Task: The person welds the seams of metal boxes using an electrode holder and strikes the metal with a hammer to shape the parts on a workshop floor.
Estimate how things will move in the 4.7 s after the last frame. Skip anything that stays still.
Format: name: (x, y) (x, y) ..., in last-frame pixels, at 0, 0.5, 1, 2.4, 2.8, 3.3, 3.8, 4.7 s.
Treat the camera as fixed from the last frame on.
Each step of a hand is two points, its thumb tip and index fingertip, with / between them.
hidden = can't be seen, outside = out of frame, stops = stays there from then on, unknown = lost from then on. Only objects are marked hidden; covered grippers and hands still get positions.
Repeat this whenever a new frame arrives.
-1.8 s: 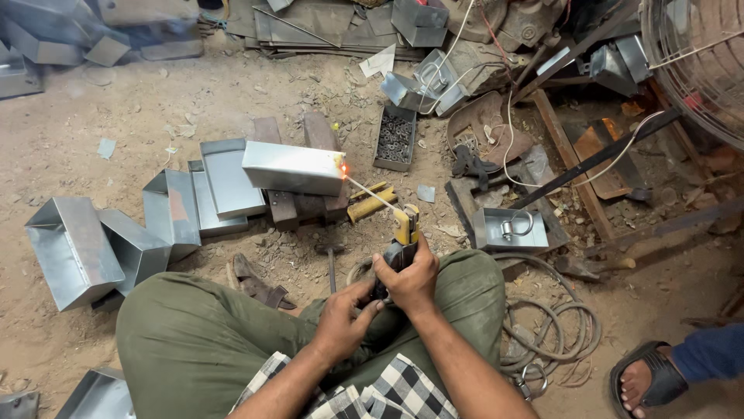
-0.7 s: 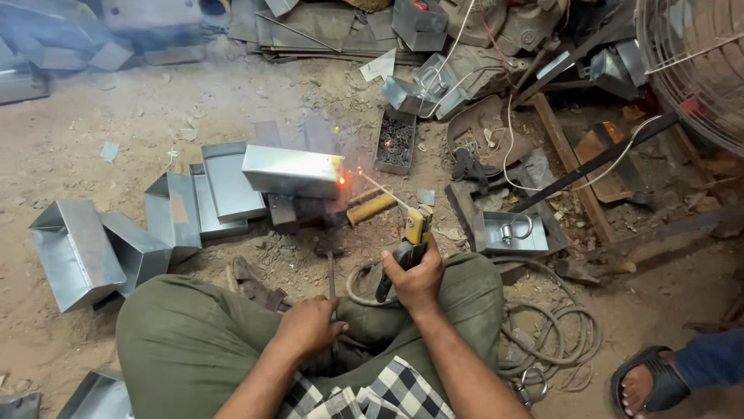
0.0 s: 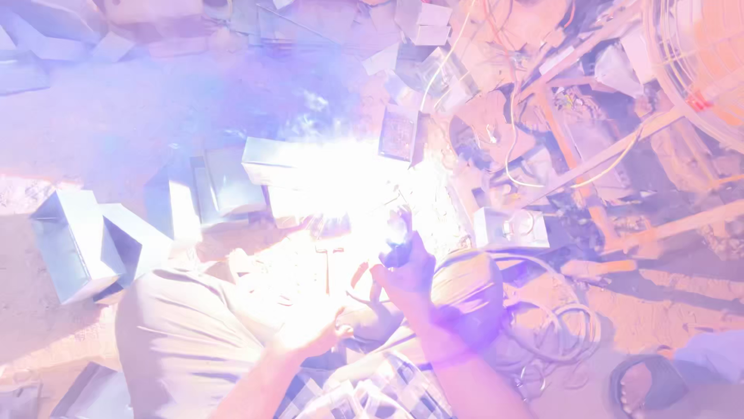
yellow and black electrode holder: (398, 242) (409, 231) (416, 227) (408, 229) (410, 231) (399, 238) (395, 241) (391, 241)
left hand: (351, 332)/(340, 315) (342, 355)/(326, 342) (345, 339)/(324, 324) (289, 181)/(286, 164) (277, 156)/(278, 157) (274, 197)/(277, 179) (266, 205)/(274, 194) (270, 207)/(272, 198)
right hand: (376, 262)/(392, 242) (381, 239)/(405, 227) (388, 231)/(414, 219) (378, 236)/(404, 229) (381, 237)/(406, 229) (372, 251)/(394, 238) (369, 256)/(389, 238) (366, 258)/(386, 243)

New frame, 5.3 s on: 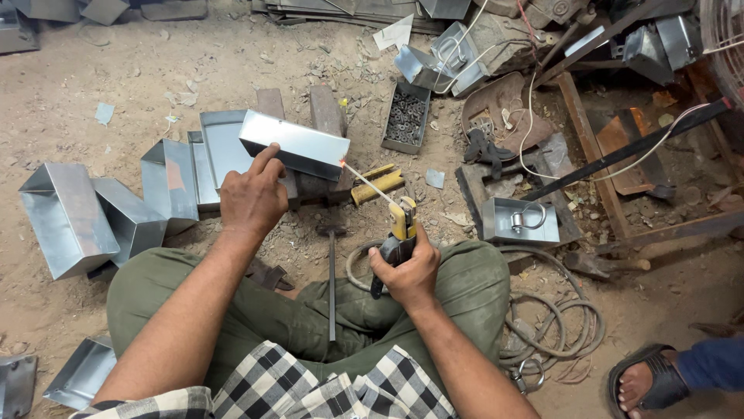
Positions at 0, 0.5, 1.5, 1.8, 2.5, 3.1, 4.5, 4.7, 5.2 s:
yellow and black electrode holder: (400, 234) (394, 237) (406, 230) (403, 229) (406, 231) (404, 225) stops
left hand: (270, 184)/(276, 178) (273, 184)/(277, 177) (275, 185)/(276, 177) (273, 185)/(276, 178) (275, 181)/(274, 173) (285, 194)/(287, 187) (376, 289)/(371, 260) (374, 290)/(366, 260) (370, 288)/(366, 263)
right hand: (373, 249)/(393, 232) (373, 250)/(396, 229) (375, 243)/(400, 233) (371, 243)/(395, 231) (374, 249)/(406, 209) (373, 238)/(397, 232) (380, 235)/(400, 227) stops

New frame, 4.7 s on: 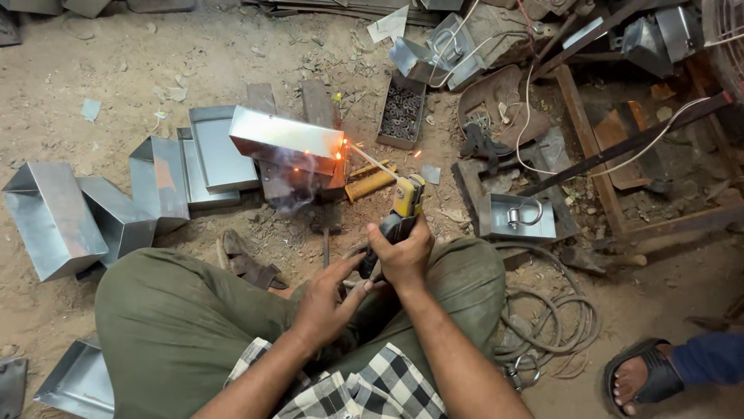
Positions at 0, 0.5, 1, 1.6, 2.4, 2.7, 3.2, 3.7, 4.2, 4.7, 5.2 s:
yellow and black electrode holder: (402, 214) (400, 215) (403, 217) (400, 211) (401, 210) (407, 206) (411, 205) (416, 203) (407, 205) (399, 210) (391, 213)
left hand: (368, 286)/(360, 256) (364, 284)/(360, 259) (363, 290)/(359, 265) (366, 288)/(357, 255) (363, 288)/(357, 256) (346, 282)/(347, 250) (267, 138)/(268, 142) (279, 125)/(280, 120) (264, 151)/(284, 113) (300, 181)/(301, 117) (359, 277)/(351, 255)
right hand: (370, 226)/(393, 219) (370, 228)/(393, 219) (377, 232)/(396, 214) (369, 222)/(393, 217) (374, 228)/(394, 202) (376, 214)/(398, 211) (377, 213)/(401, 206) (380, 211)/(404, 208) (373, 214)/(396, 208) (366, 221)/(390, 211) (360, 225)/(384, 216)

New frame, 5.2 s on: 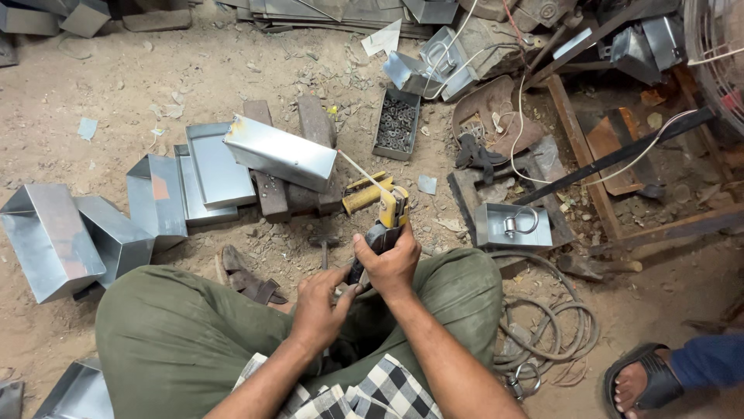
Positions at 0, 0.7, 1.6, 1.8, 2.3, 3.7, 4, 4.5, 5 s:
left hand: (355, 289)/(348, 267) (355, 291)/(349, 268) (360, 292)/(352, 270) (354, 299)/(357, 280) (357, 295)/(353, 275) (357, 299)/(355, 274) (358, 298)/(352, 279) stops
right hand: (357, 237)/(380, 228) (363, 237)/(390, 222) (359, 239)/(382, 227) (367, 240)/(399, 204) (360, 243)/(387, 234) (364, 244)/(388, 236) (359, 246)/(385, 232) (355, 249)/(382, 233) (358, 253)/(384, 213)

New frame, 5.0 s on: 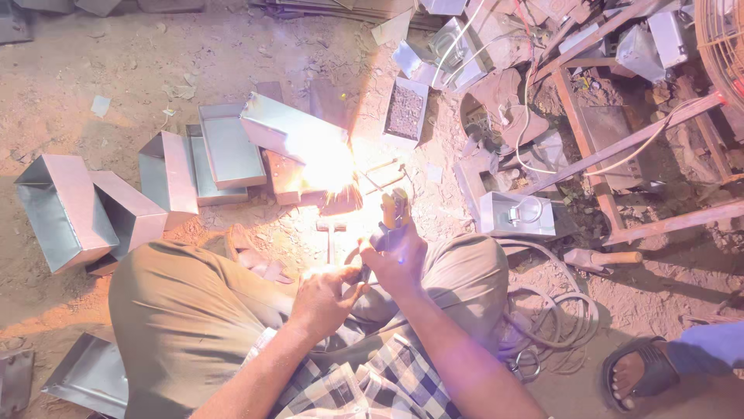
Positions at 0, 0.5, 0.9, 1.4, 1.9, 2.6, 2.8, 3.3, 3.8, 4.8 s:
shiny rectangular sheet-metal box: (294, 134) (294, 134) (294, 134) (294, 134) (289, 147) (308, 140) (302, 137) (307, 143) (307, 150) (311, 147)
yellow and black electrode holder: (392, 226) (409, 216) (411, 216) (414, 214) (418, 211) (417, 209) (416, 211) (412, 213) (410, 217) (412, 219)
left hand: (364, 286)/(361, 273) (353, 303)/(343, 284) (328, 296)/(305, 290) (316, 267)/(298, 262) (267, 155)/(281, 137) (299, 114)/(305, 109) (284, 111)/(286, 114) (294, 156)/(304, 149) (387, 275)/(375, 249) (291, 152)/(320, 126)
right hand: (363, 243)/(388, 204) (377, 226)/(400, 220) (379, 224)/(405, 215) (381, 222)/(406, 212) (385, 218)/(408, 211) (385, 219)/(411, 211) (383, 218)/(406, 212) (381, 224)/(406, 214) (381, 228)/(405, 216) (382, 231)/(406, 219)

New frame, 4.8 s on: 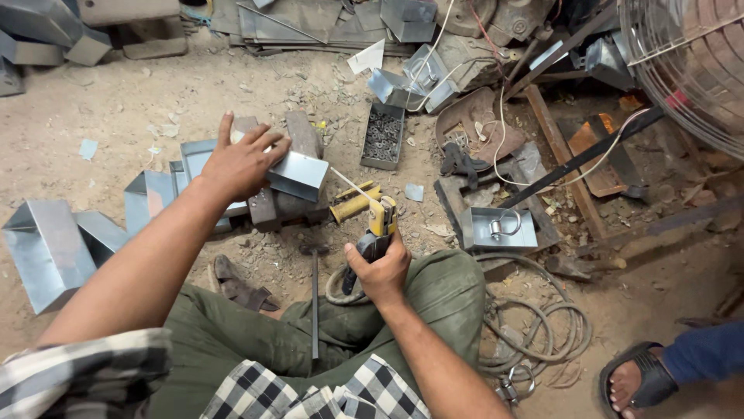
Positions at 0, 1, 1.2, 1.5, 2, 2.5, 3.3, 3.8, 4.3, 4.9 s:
left hand: (261, 172)/(288, 145) (268, 207)/(272, 167) (255, 210)/(272, 168) (256, 212)/(270, 166) (257, 213)/(272, 167) (257, 214)/(270, 171) (316, 288)/(311, 251) (350, 324)/(345, 283) stops

